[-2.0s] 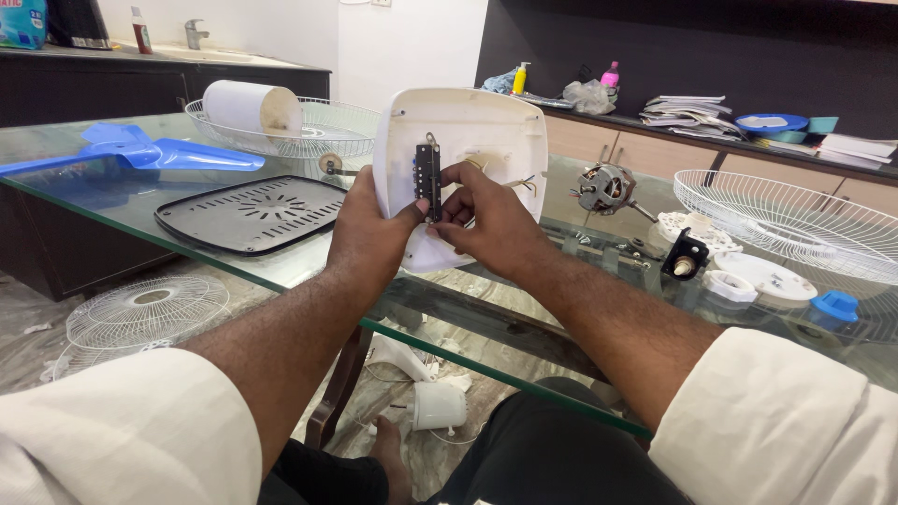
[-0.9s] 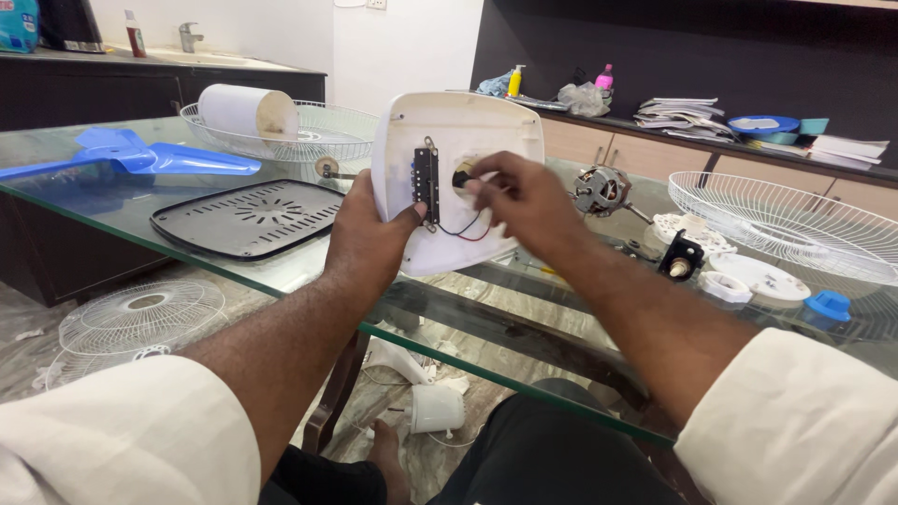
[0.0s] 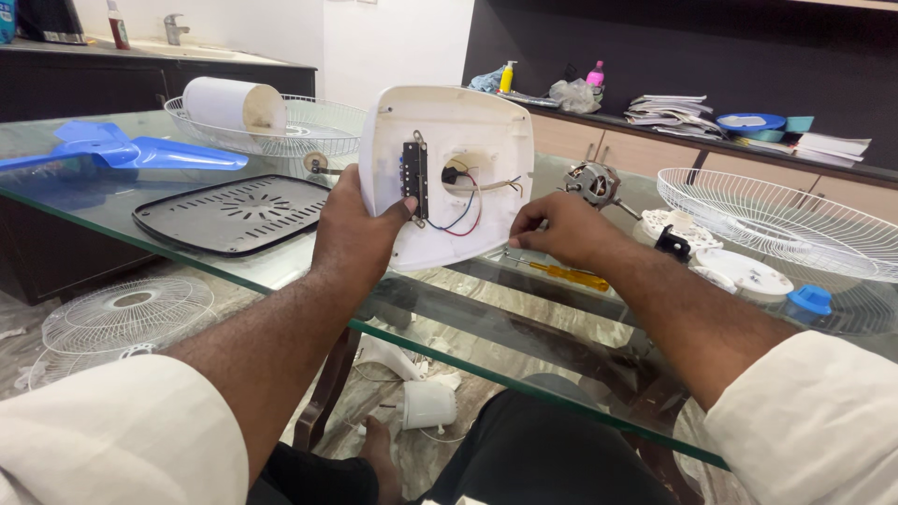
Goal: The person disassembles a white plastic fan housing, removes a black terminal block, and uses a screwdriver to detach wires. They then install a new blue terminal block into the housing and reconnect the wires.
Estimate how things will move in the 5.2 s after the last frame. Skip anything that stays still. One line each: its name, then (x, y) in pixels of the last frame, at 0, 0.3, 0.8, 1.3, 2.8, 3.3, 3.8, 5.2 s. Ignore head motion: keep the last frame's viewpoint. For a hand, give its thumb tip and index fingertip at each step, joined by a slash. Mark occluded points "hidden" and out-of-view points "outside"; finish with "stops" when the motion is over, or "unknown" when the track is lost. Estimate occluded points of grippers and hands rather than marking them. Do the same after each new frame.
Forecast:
small metal screw: hidden (503, 254) (502, 243) (428, 223) hidden hidden hidden (426, 223)
right hand: (512, 245)/(513, 239) (507, 254)/(509, 247) (505, 237)/(507, 233) (437, 222)/(433, 217) (425, 222)/(436, 223) (430, 226)/(438, 228) (426, 224)/(435, 225) (469, 226)/(488, 220)

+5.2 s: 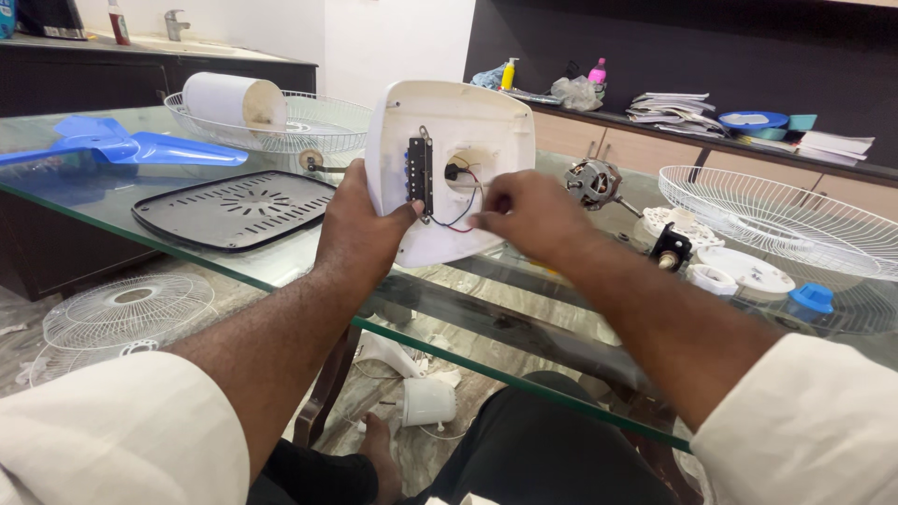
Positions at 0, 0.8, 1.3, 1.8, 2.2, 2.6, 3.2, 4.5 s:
yellow screwdriver: hidden (495, 230) (484, 231) (476, 230) (480, 232) stops
right hand: (470, 224)/(489, 218) (504, 238)/(510, 245) (479, 234)/(485, 235) (479, 233)/(486, 234) (475, 233)/(486, 228) (473, 240)/(477, 231) (472, 238)/(482, 225) (471, 253)/(485, 233)

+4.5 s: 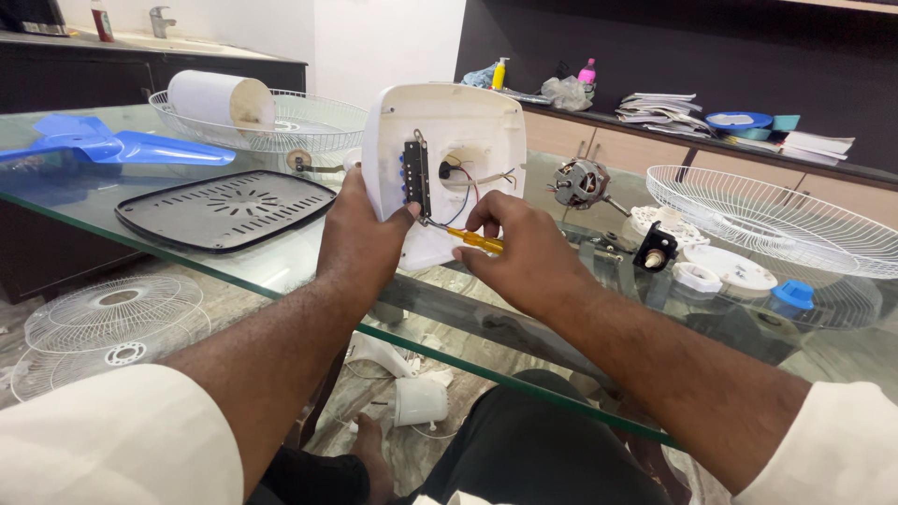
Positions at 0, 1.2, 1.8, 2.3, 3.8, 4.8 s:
right hand: (463, 255)/(478, 235) (463, 254)/(483, 235) (469, 232)/(485, 243) (469, 245)/(485, 234) (471, 231)/(477, 252) (476, 237)/(470, 254)

